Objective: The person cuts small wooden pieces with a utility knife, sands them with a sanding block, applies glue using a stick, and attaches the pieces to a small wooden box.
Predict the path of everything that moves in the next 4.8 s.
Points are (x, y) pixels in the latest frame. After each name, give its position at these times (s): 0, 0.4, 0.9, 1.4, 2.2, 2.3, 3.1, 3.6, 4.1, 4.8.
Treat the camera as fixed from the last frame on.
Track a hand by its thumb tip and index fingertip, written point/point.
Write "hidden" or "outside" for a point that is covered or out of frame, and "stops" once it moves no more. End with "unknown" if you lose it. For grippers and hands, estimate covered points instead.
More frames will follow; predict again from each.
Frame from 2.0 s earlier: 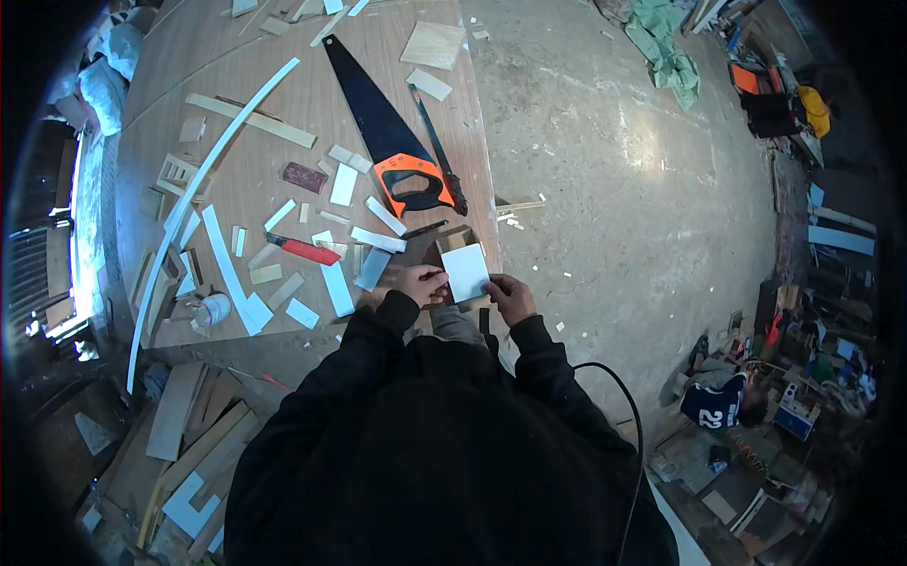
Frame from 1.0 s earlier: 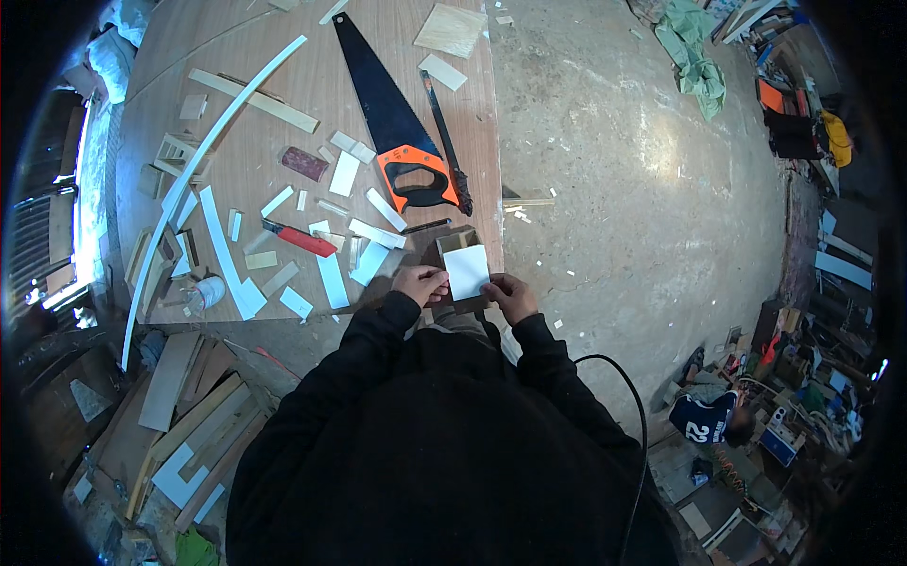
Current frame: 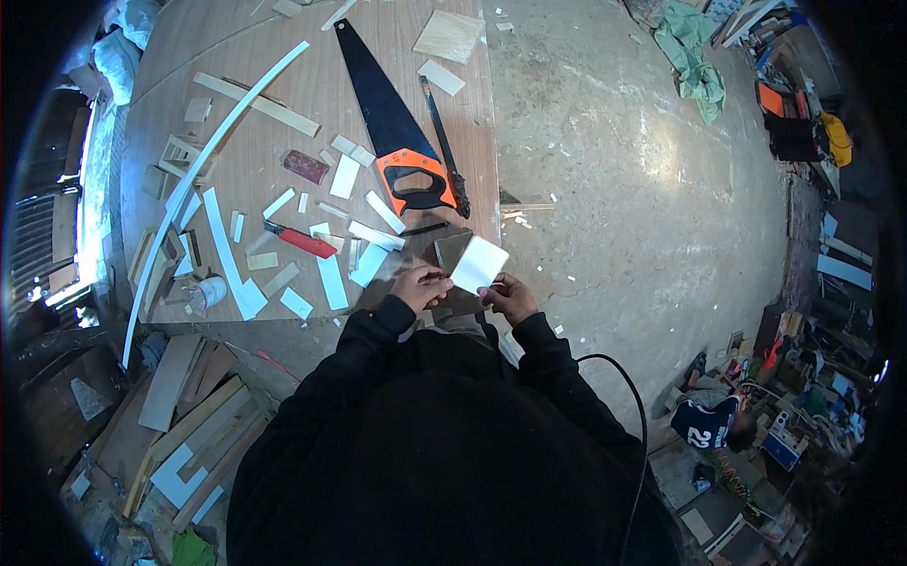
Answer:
white square wooden panel: (479, 265) (469, 277) (461, 273) (462, 270) (462, 271) (462, 270) (435, 296) (366, 340) (365, 343) (458, 401)
left hand: (448, 281)/(446, 277) (440, 280)/(441, 282) (437, 271)/(432, 267) (436, 269)/(431, 268) (435, 269)/(432, 268) (436, 270)/(433, 268) (397, 291)/(401, 284) (336, 326)/(346, 307) (354, 341)/(356, 313) (470, 403)/(450, 365)
right hand: (481, 291)/(483, 285) (455, 307)/(458, 298) (488, 283)/(484, 286) (488, 282)/(485, 282) (488, 282)/(487, 281) (488, 282)/(487, 281) (470, 303)/(468, 302) (410, 299)/(408, 307) (402, 340)/(404, 315) (487, 376)/(480, 354)

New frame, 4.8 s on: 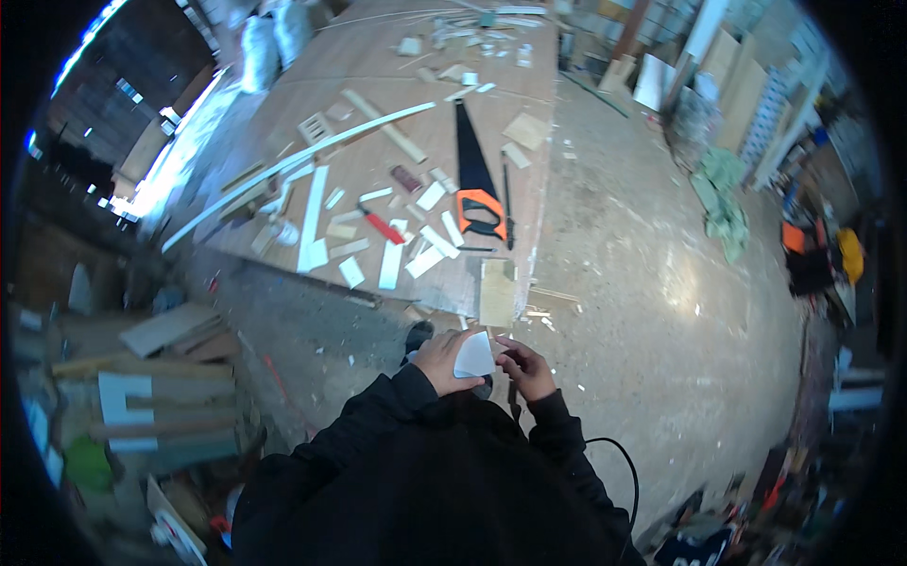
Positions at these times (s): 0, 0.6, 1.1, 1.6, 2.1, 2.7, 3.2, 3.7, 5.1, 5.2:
white square wooden panel: (473, 357) (391, 377) (347, 310) (351, 244) (359, 223) (357, 225) stops
small bare wooden slat: (417, 248) (417, 248) (417, 248) (417, 248) (417, 248) (416, 245) (398, 225) hidden (411, 233) (411, 233)
left hand: (478, 381)/(473, 333) (410, 387)/(384, 368) (363, 318)/(337, 306) (362, 262)/(346, 236) (363, 245)/(356, 210) (366, 243)/(353, 215) (377, 222)/(390, 225) (388, 209)/(397, 272) (588, 348)/(589, 392) (581, 315)/(586, 357)
right hand: (501, 359)/(499, 341) (486, 372)/(474, 358) (490, 343)/(485, 331) (409, 288)/(410, 285) (414, 265)/(431, 260) (418, 258)/(424, 252) (399, 232)/(405, 215) (364, 267)/(382, 238) (542, 368)/(542, 361) (547, 338)/(538, 333)

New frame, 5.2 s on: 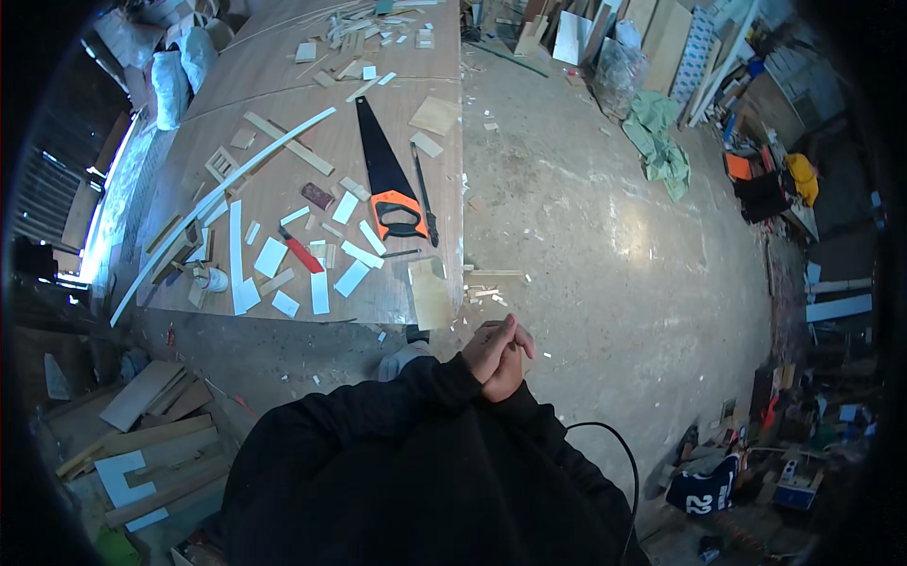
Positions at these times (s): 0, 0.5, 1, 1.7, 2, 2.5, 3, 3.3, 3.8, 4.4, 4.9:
small rectangular white-faced plywood piece: (427, 144) (427, 144) (427, 144) (431, 144) (443, 185) (435, 295) (432, 294) stops
left hand: (509, 315)/(526, 353) (441, 262)/(462, 288) (445, 251)/(441, 240) (386, 402)/(379, 398) (397, 358)/(395, 355) (414, 318)/(408, 305) (411, 303)/(409, 299) stops
right hand: (481, 343)/(471, 338) (416, 308)/(418, 284) (422, 271)/(412, 251) (434, 157)/(448, 139) (458, 194)/(461, 185) (458, 301)/(458, 294) (455, 296)/(455, 288) (455, 292)/(459, 287) stops

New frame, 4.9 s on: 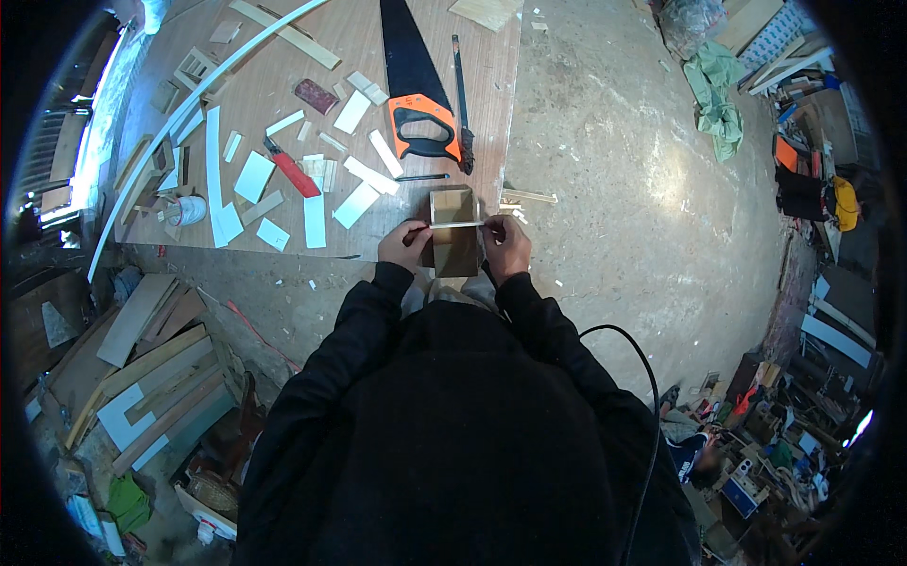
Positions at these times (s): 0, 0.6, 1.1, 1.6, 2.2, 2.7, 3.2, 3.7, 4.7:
small rectangular white-faced plywood piece: (456, 225) (457, 225) (456, 226) (449, 235) (361, 308) (330, 372) (273, 459) (106, 379) (40, 265)
red utility knife: (293, 170) (293, 170) (293, 170) (293, 170) (293, 170) (293, 170) (293, 170) (293, 170) (262, 144)
left hand: (428, 232)/(423, 226) (428, 233)/(424, 227) (425, 237)/(424, 229) (419, 252)/(419, 239) (371, 280)/(376, 240) (346, 302)/(362, 284) (309, 364)/(312, 345) (156, 339)/(168, 316) (86, 243)/(103, 222)
right hand: (484, 229)/(490, 223) (484, 229)/(490, 222) (487, 236)/(490, 227) (488, 252)/(489, 242) (449, 299)/(442, 301) (407, 350)/(394, 355) (364, 383)/(346, 386) (303, 171)/(298, 168) (271, 154)/(278, 138)

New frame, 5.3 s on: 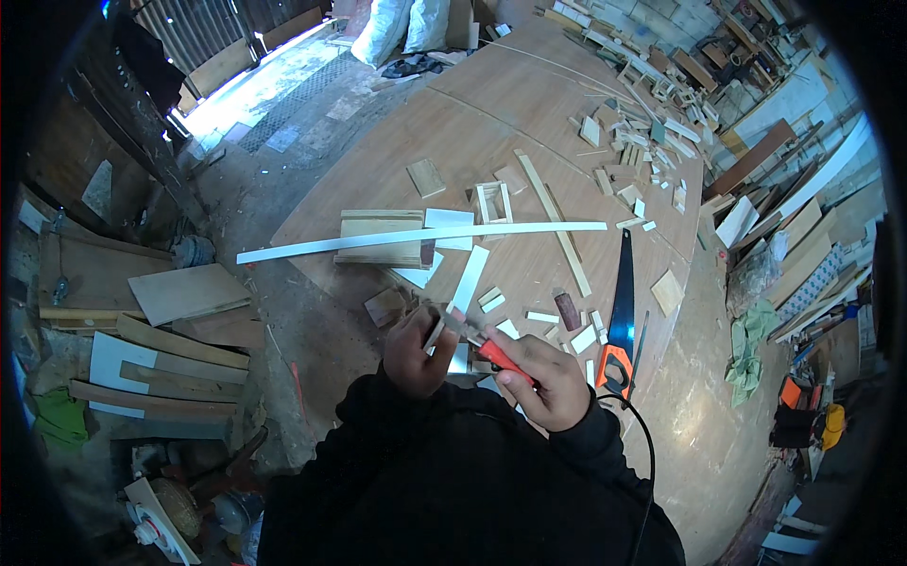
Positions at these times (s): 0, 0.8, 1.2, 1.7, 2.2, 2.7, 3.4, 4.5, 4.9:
small rectangular white-faced plywood piece: (435, 330) (429, 347) (430, 335) (424, 327) (427, 337) (437, 341) (431, 333) (436, 340) (448, 395)
red utility knife: (497, 355) (479, 390) (479, 382) (470, 359) (541, 342) (492, 383) (581, 316) (490, 377) (522, 288)
left hand: (453, 329)/(448, 317) (446, 341)/(434, 326) (443, 331)/(427, 315) (432, 322)/(427, 310) (441, 328)/(440, 329) (453, 333)/(445, 322) (441, 335)/(450, 317) (439, 340)/(429, 316) (470, 372)/(464, 366)
right hand: (504, 376)/(498, 326) (495, 408)/(483, 371) (493, 398)/(481, 360) (484, 376)/(472, 340) (550, 360)/(545, 318) (508, 400)/(495, 362) (589, 331)/(587, 290) (506, 390)/(493, 354) (534, 305)/(534, 290)

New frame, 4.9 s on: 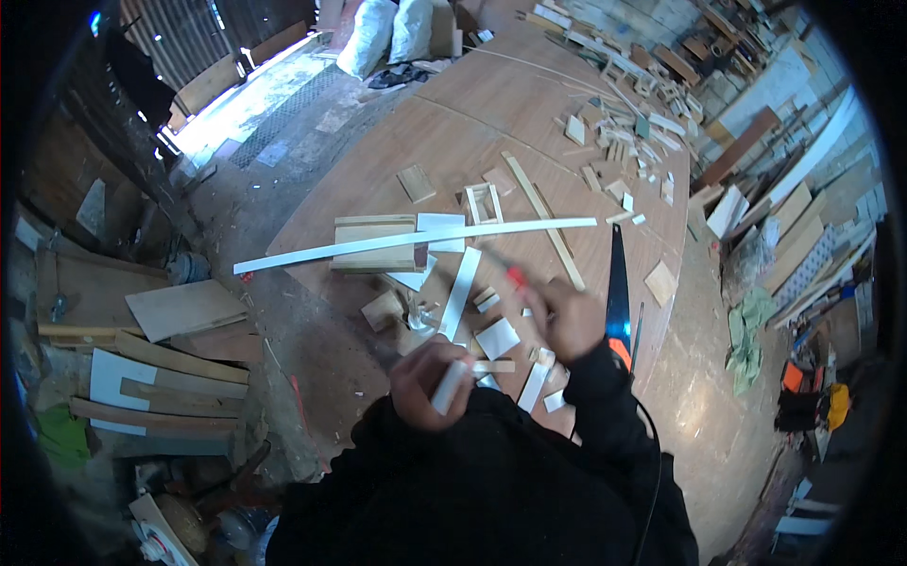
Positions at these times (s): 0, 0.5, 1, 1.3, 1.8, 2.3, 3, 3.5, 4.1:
small rectangular white-faced plywood piece: (449, 385) (428, 329) (431, 334) (426, 330) (421, 336) (434, 346) (420, 331) (434, 335) (466, 373)
red utility knife: (516, 279) (495, 368) (485, 365) (480, 343) (549, 326) (499, 366) (477, 335) (490, 344) (522, 380)
left hand: (470, 361)/(463, 356) (444, 317)/(437, 314) (447, 327)/(438, 318) (437, 321)/(433, 315) (435, 320)/(433, 322) (444, 347)/(435, 314) (430, 321)/(429, 308) (440, 329)/(437, 312) (475, 365)/(472, 351)
right hand: (529, 296)/(528, 281) (514, 387)/(497, 343) (501, 382)/(485, 340) (498, 358)/(484, 321) (565, 338)/(554, 291) (515, 382)/(498, 342) (493, 350)/(479, 316) (503, 362)/(494, 327) (538, 399)/(534, 369)

